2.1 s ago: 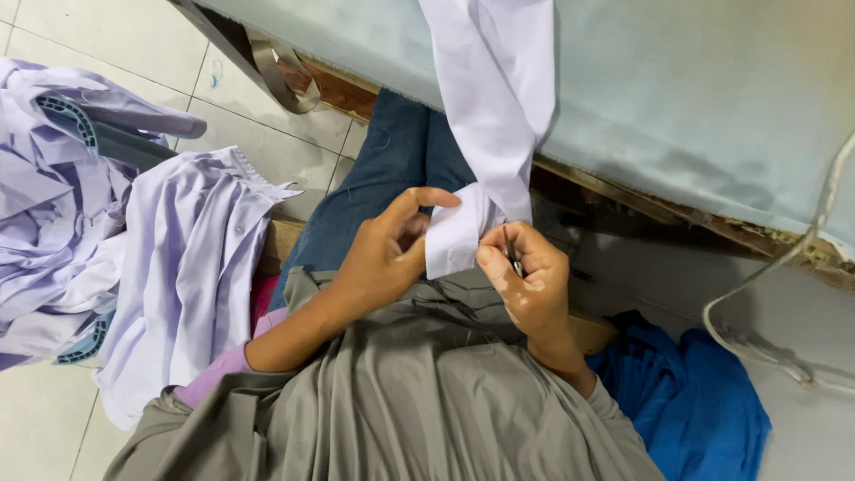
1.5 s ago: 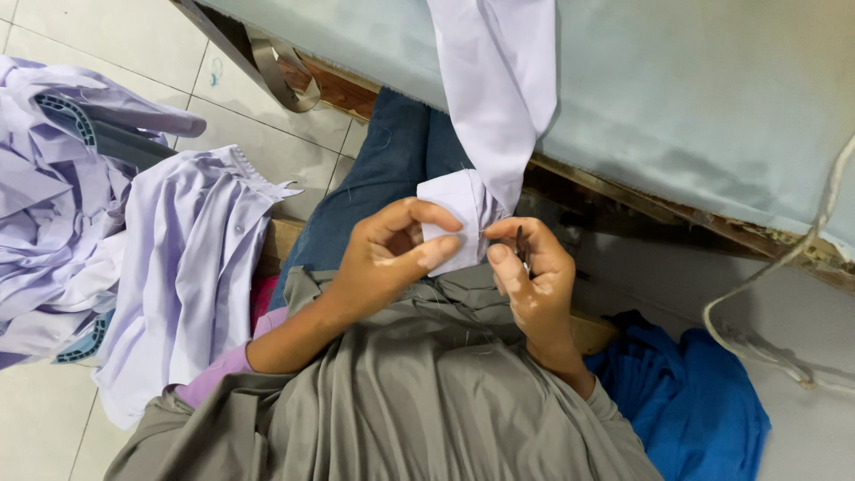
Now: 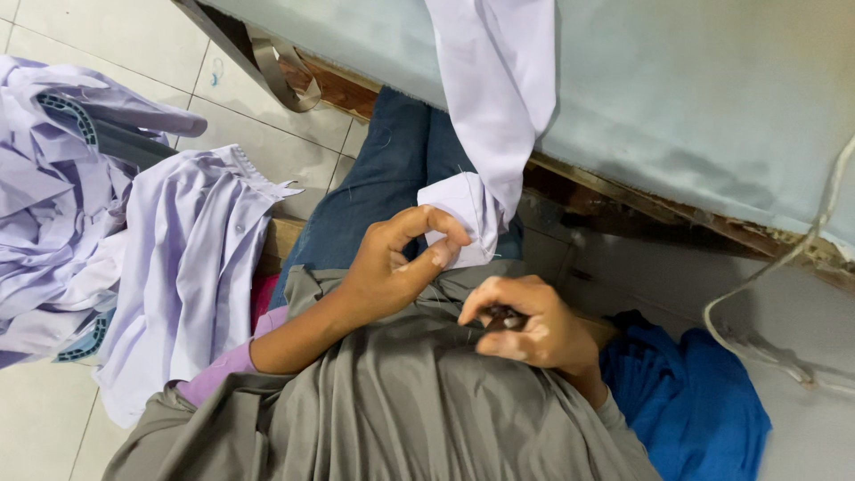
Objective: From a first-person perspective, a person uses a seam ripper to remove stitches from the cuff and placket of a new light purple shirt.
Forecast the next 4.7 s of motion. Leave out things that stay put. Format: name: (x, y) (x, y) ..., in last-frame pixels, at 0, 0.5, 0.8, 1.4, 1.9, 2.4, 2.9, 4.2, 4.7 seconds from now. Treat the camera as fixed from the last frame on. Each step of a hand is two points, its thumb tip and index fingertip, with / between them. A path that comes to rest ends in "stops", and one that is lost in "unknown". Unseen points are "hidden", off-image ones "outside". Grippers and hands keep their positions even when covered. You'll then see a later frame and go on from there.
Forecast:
black thread snips: (505, 317) (508, 264) (506, 261) (504, 261) (524, 270) (556, 241) (545, 234) (516, 225) (511, 223)
left hand: (453, 250)/(467, 243) (453, 248)/(461, 238) (460, 252)/(468, 245) (457, 254)/(461, 254) (464, 255)/(469, 247) (462, 248)/(467, 240) (465, 250)/(467, 221) (444, 242)/(459, 222) (436, 230)/(448, 223)
right hand: (469, 349)/(462, 322) (482, 277)/(495, 272) (480, 271)/(494, 271) (485, 265)/(498, 273) (486, 255)/(495, 253) (532, 251)/(511, 254) (507, 234)/(503, 235) (493, 232)/(489, 233) (488, 232)/(481, 238)

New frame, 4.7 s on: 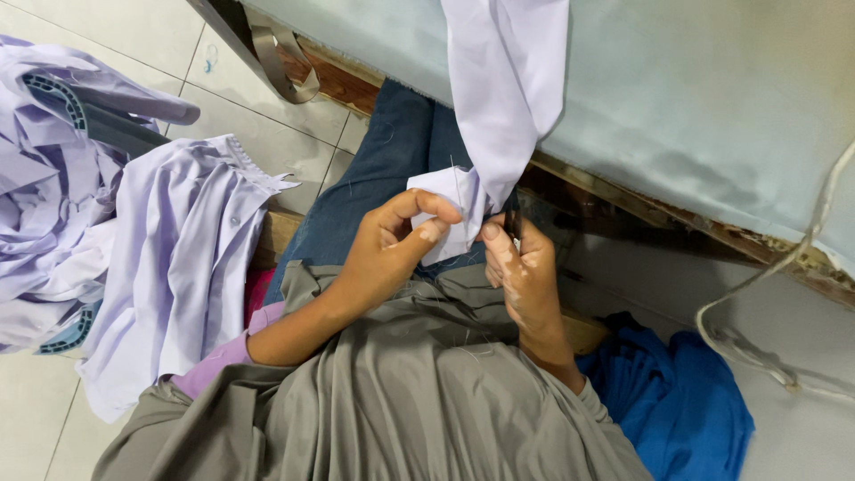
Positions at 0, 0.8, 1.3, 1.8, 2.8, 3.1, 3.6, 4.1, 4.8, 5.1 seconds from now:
light purple shirt: (502, 107) (515, 41) outside outside outside outside outside outside outside outside
black thread snips: (514, 224) (625, 213) outside outside outside outside outside outside outside outside
left hand: (444, 230)/(456, 223) (464, 199)/(483, 172) outside outside outside outside outside outside outside outside
right hand: (491, 233)/(484, 239) (588, 182)/(576, 193) outside outside outside outside outside outside outside outside

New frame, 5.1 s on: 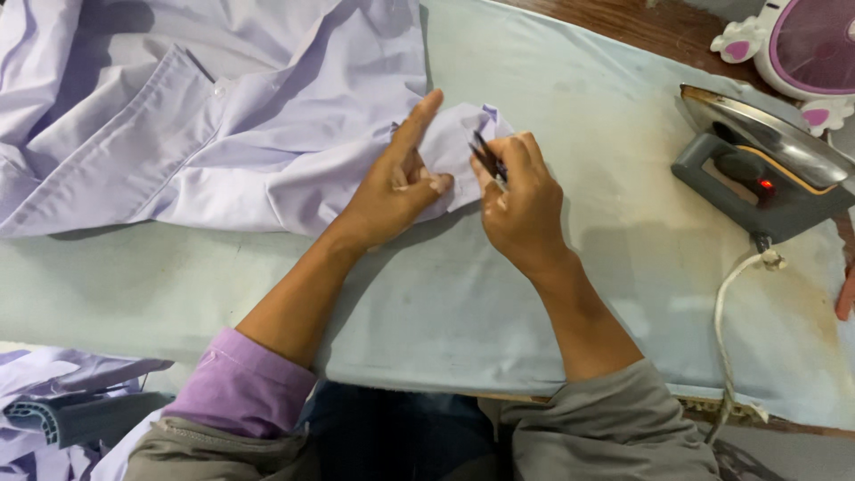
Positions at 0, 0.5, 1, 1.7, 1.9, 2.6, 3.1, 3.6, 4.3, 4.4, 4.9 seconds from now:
light purple shirt: (227, 115) (224, 113) (225, 112) (218, 113) (231, 109) (242, 140) (254, 223) (201, 220) (267, 223) (271, 220) (288, 232)
black thread snips: (489, 160) (482, 193) (482, 181) (484, 170) (478, 174) (502, 195) (456, 404) (455, 456) (490, 315) (487, 321) (497, 336)
left hand: (446, 187)/(437, 102) (431, 179)/(413, 110) (434, 181)/(422, 115) (423, 160)/(380, 91) (427, 163)/(386, 94) (408, 220)/(399, 162) (381, 431)/(317, 354) (374, 450)/(360, 404) (345, 368)/(336, 416) (320, 346)/(314, 416) (293, 378)/(237, 399)
right hand: (481, 168)/(489, 166) (451, 191)/(453, 187) (451, 176)/(455, 172) (481, 190)/(487, 190) (473, 188)/(484, 194) (475, 199)/(486, 213) (424, 400)/(415, 365) (424, 465)/(426, 391) (459, 354)/(464, 345) (465, 363)/(466, 357) (465, 383)/(452, 340)

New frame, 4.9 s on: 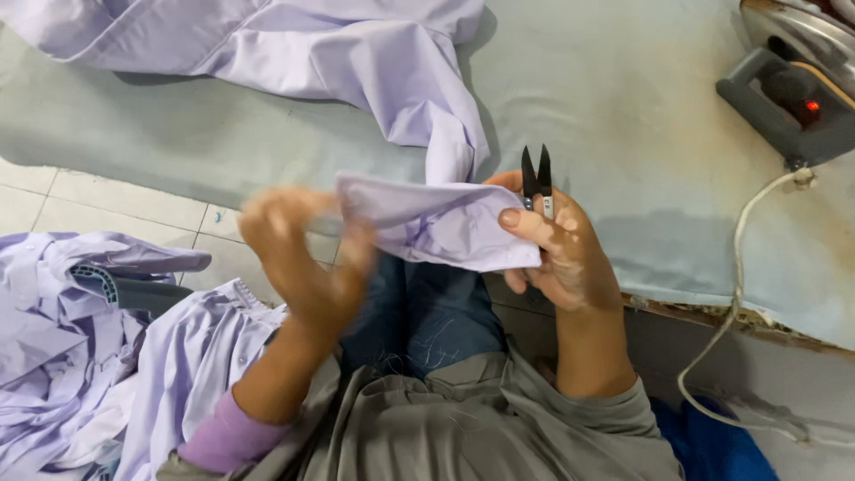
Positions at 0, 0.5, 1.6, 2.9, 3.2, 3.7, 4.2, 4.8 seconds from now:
light purple shirt: (354, 64) (325, 34) (299, 41) (317, 3) outside outside outside (358, 135)
black thread snips: (537, 184) (543, 217) (443, 215) (828, 140) outside outside (588, 66) (601, 142)
left hand: (353, 200)/(309, 200) (424, 228)/(408, 198) (399, 224)/(408, 218) (229, 38)/outside (262, 9)/outside outside (117, 40)/(131, 24) (319, 265)/(297, 245)
right hand: (504, 221)/(492, 194) (490, 221)/(488, 197) (428, 233)/(444, 221) (796, 120)/(765, 134) outside outside unknown

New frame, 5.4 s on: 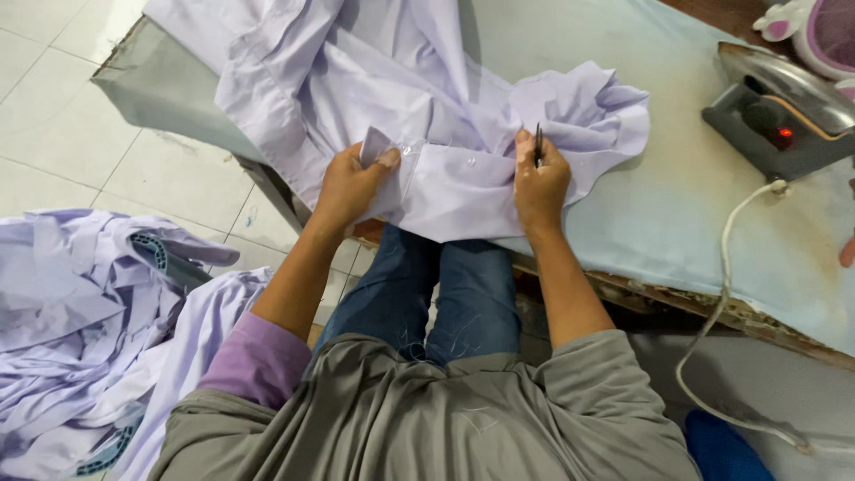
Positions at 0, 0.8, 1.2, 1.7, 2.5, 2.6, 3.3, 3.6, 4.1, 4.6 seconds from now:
light purple shirt: (407, 107) (413, 124) (403, 121) (414, 128) (399, 94) (401, 93) (395, 95) (384, 78) (384, 68) outside
black thread snips: (538, 146) (503, 186) (486, 180) (464, 173) (474, 124) (461, 121) (498, 120) (488, 113) (513, 91) hidden
left hand: (402, 169)/(396, 165) (391, 166)/(393, 178) (400, 191)/(409, 193) (418, 178)/(428, 185) (403, 138)/(412, 152) (412, 133)/(415, 148) (420, 137)/(429, 154) (416, 128)/(425, 143) (451, 103)/(460, 125) outside
right hand: (526, 139)/(521, 164) (488, 163)/(487, 152) (430, 182)/(434, 181) (433, 180)/(435, 180) (455, 147)/(455, 147) (445, 147)/(453, 143) (454, 142)/(461, 148) (452, 129)/(458, 137) (480, 105)/(484, 114) unknown

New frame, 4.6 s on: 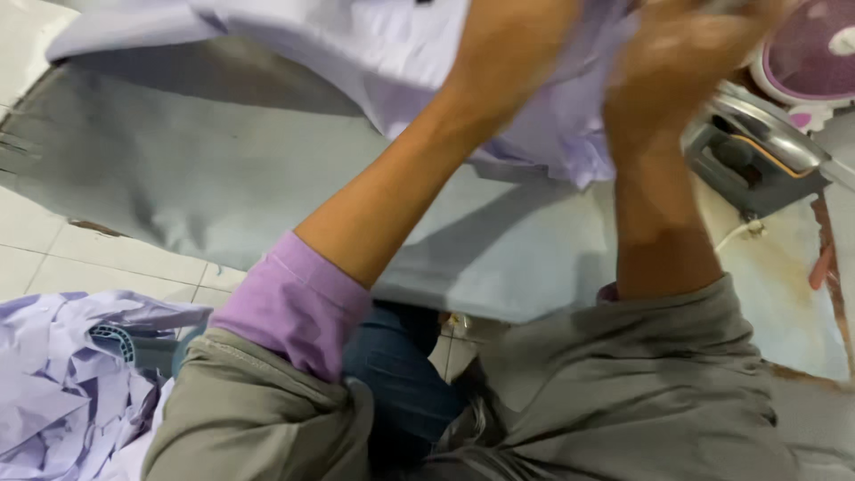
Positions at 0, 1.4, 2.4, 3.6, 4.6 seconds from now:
light purple shirt: (401, 53) (394, 121) (392, 116) (387, 120) (397, 114)
black thread snips: hidden (528, 126) (517, 134) (539, 168) (531, 135)
left hand: outside/(512, 38) (462, 98)/(469, 116) (470, 112)/(477, 129) (465, 121)/(469, 139) (499, 124)/(502, 144)

